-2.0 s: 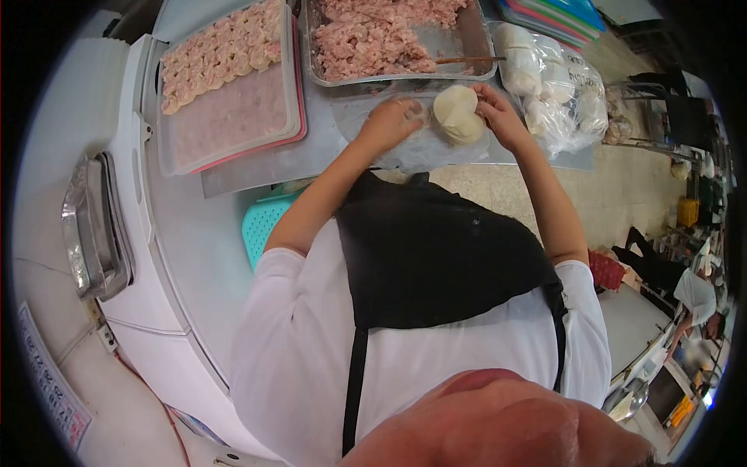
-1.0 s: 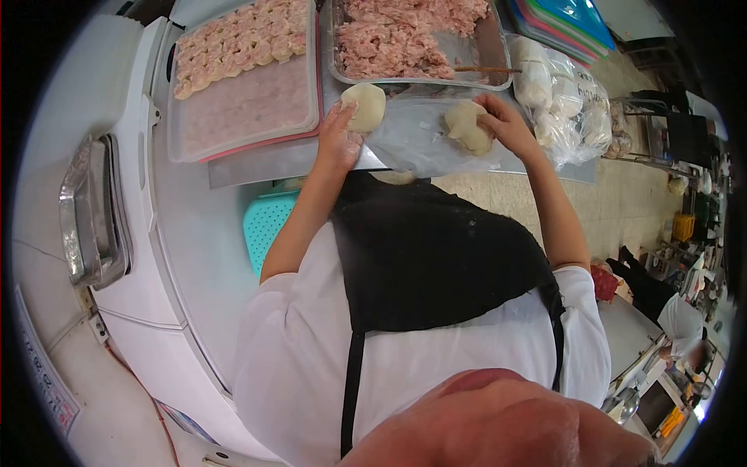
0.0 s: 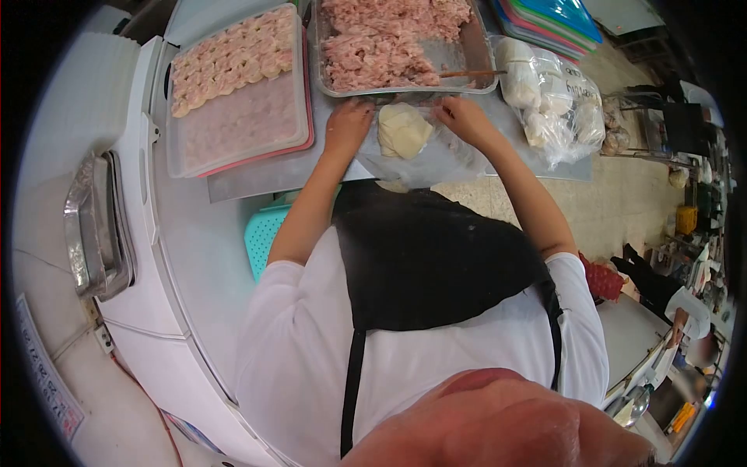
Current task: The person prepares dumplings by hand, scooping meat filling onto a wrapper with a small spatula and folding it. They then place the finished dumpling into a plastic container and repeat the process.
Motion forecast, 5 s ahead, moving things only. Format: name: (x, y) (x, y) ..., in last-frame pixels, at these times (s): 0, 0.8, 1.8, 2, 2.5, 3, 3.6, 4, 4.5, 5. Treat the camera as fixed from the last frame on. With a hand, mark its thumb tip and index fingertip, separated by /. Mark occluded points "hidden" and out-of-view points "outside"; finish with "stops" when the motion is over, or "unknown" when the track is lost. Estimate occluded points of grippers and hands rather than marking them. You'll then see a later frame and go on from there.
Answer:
small wooden-handled spatula: (465, 74) (465, 74) (465, 74) (465, 74) (465, 74) (465, 74) (465, 74) (465, 74) (458, 73) (442, 74)
pile of round dumpling wrappers: (404, 131) (416, 131) (407, 127) (405, 121) (417, 127) (426, 128) (420, 136) (424, 136) (415, 132) (415, 132)
clear plastic sheet: (423, 156) (460, 142) stops
left hand: (369, 115)/(370, 108) (418, 141)/(419, 116) (410, 146)/(412, 122) (393, 130)/(388, 109) (372, 123)/(365, 107) (412, 141)/(413, 127) (385, 117)/(379, 111) (413, 137)/(405, 117) (399, 130)/(390, 127) (336, 84)/(346, 77)
right hand: (434, 114)/(433, 104) (459, 107)/(457, 99) (469, 72)/(466, 66) (442, 119)/(435, 109) (431, 120)/(423, 106) (443, 105)/(436, 91) (410, 109)/(429, 106) (433, 118)/(428, 108) (468, 69)/(467, 65) (472, 76)/(473, 73)

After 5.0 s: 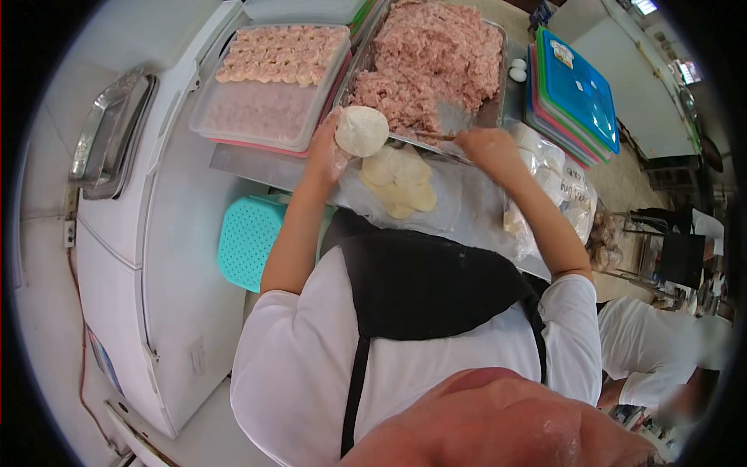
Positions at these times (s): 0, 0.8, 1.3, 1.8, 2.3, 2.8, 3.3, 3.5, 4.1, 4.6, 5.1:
small wooden-handled spatula: (441, 137) (438, 102) (453, 104) (459, 104) (456, 103) (463, 117) (476, 116) (451, 101) (351, 96) (396, 120) (435, 119)
round dumpling wrapper: (362, 131) (409, 75) (381, 81) (403, 78) (385, 88) (400, 97) (397, 84) (385, 78) (248, 90) (300, 92) (308, 86)
left hand: (342, 112)/(355, 109) (371, 53)/(403, 48) (350, 49)/(390, 51) (419, 91)/(414, 58) (405, 105)/(398, 89) (423, 121)/(419, 83) (409, 105)/(405, 76) (400, 102)/(400, 73) (249, 110)/(250, 84) (297, 102)/(296, 62) (300, 95)/(304, 59)
right hand: (467, 146)/(470, 144) (442, 115)/(436, 108) (467, 120)/(466, 106) (486, 124)/(475, 130) (478, 118)/(475, 104) (481, 136)/(474, 123) (500, 131)/(501, 122) (473, 124)/(470, 110) (360, 115)/(361, 104) (396, 139)/(395, 134) (441, 143)/(438, 141)

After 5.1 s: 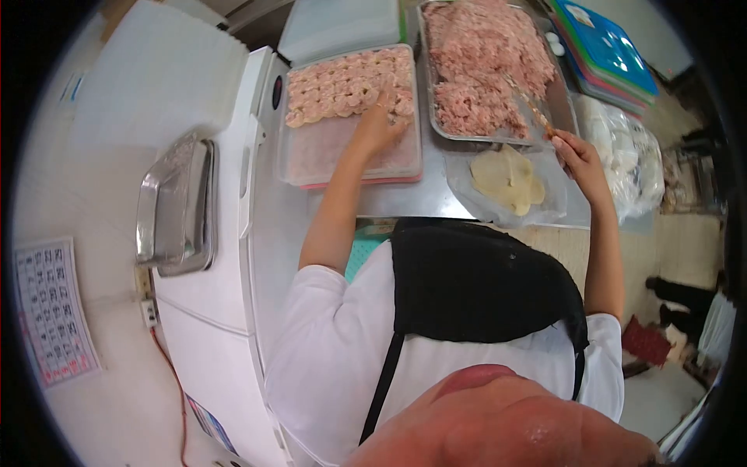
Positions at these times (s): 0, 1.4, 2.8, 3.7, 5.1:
small wooden-handled spatula: (538, 116) (520, 123) (555, 125) (555, 96) (545, 118)
round dumpling wrapper: hidden hidden hidden (506, 84) (516, 105)
left hand: (400, 119)/(390, 83) (368, 124)/(364, 91) (517, 181)/(515, 171) (488, 68)/(496, 70) (529, 118)/(527, 97)
right hand: (555, 138)/(547, 136) (535, 147)/(528, 144) (571, 124)/(572, 123) (562, 96)/(555, 111) (560, 124)/(546, 119)

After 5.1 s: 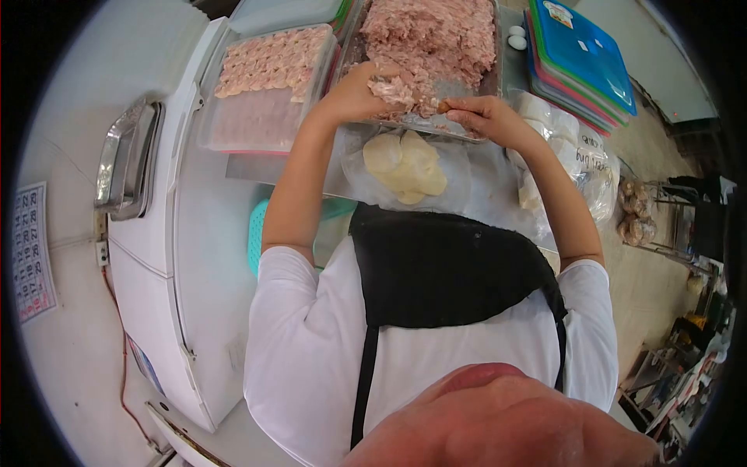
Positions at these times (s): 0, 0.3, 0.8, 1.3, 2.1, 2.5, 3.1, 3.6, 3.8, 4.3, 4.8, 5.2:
small wooden-handled spatula: (437, 105) (430, 90) (450, 94) (460, 86) (283, 143) (401, 142) (457, 115) (446, 128) (448, 96) (426, 122) (436, 123) (421, 111)
round dumpling wrapper: (390, 89) (375, 80) (403, 80) (379, 84) (256, 126) (277, 97) (291, 93) stops
left hand: (401, 103)/(406, 80) (394, 93)/(382, 83) (420, 99)/(416, 72) (395, 105)/(388, 63) (263, 148)/(268, 118) (277, 113)/(273, 91) (295, 103)/(287, 74) (394, 159)/(401, 146) (420, 155)/(421, 142) (422, 155)/(424, 145) (431, 171)/(433, 161) (380, 141)/(385, 133)
right hand: (452, 113)/(442, 106) (455, 97)/(448, 84) (469, 109)/(458, 99) (492, 105)/(486, 92) (304, 164)/(314, 150) (411, 179)/(416, 168) (474, 133)/(480, 129) (469, 132)/(473, 130) (472, 103)/(476, 101) (443, 122)/(451, 121) (448, 123)/(457, 126) (435, 110)/(445, 113)

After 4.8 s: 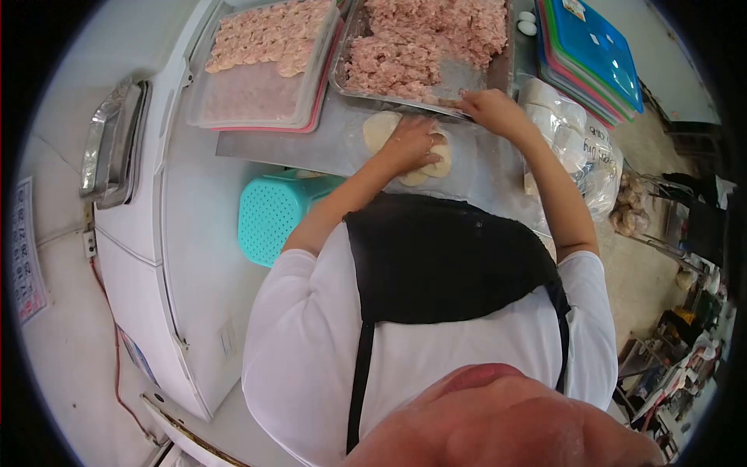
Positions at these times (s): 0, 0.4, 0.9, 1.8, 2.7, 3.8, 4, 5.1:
small wooden-handled spatula: (446, 103) (432, 89) (407, 75) hidden (416, 83) (436, 87) (461, 91) (444, 81)
round dumpling wrapper: hidden hidden hidden hidden hidden (395, 97) (372, 105) (388, 131)
round dumpling wrapper: hidden hidden hidden hidden hidden (407, 117) (432, 123) (424, 114)
left hand: (437, 151)/(439, 141) (388, 118)/(392, 110) (391, 130)/(400, 120) (393, 130)/(396, 121) (405, 116)/(404, 107) (395, 104)/(393, 97) (367, 106)/(365, 95) (391, 136)/(389, 123)
right hand: (460, 103)/(467, 107) (447, 89)/(457, 93) (411, 79)/(421, 80) (395, 85)/(408, 83) (404, 96)/(407, 104) (413, 105)/(424, 105) (440, 110)/(450, 110) (427, 94)/(430, 98)

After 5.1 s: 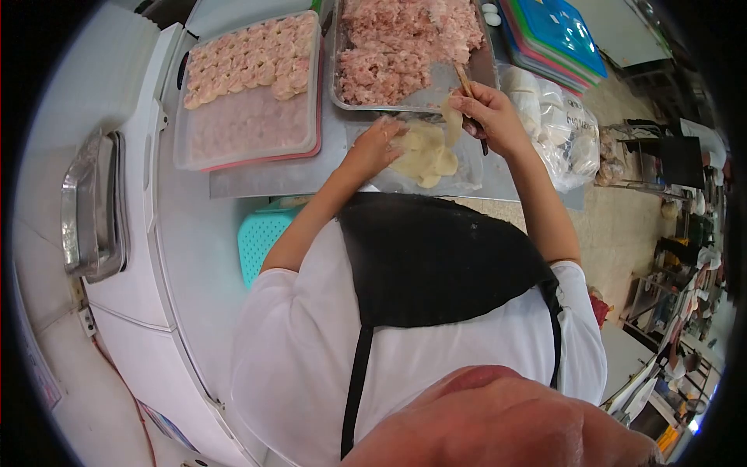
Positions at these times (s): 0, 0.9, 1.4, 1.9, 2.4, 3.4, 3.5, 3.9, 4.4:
small wooden-handled spatula: (466, 86) (441, 92) (442, 109) (472, 70) (444, 73) (466, 76) (462, 69) (437, 70) (458, 68)
round dumpling wrapper: (452, 119) (426, 104) (353, 75) (382, 52) (380, 64) (430, 69) (429, 69) (385, 60) (398, 65)
left hand: (404, 144)/(400, 132) (413, 108)/(414, 105) (314, 61)/(339, 52) (367, 43)/(378, 46) (339, 43)/(378, 36) (447, 85)/(436, 52) (445, 81)/(437, 52) (402, 74)/(385, 59) (422, 77)/(403, 53)
right hand: (453, 100)/(453, 104) (432, 108)/(434, 113) (434, 128)/(441, 131) (474, 67)/(462, 84) (469, 89)/(467, 80) (497, 89)/(483, 86) (491, 79)/(479, 70) (467, 78)/(461, 72) (498, 80)/(490, 68)

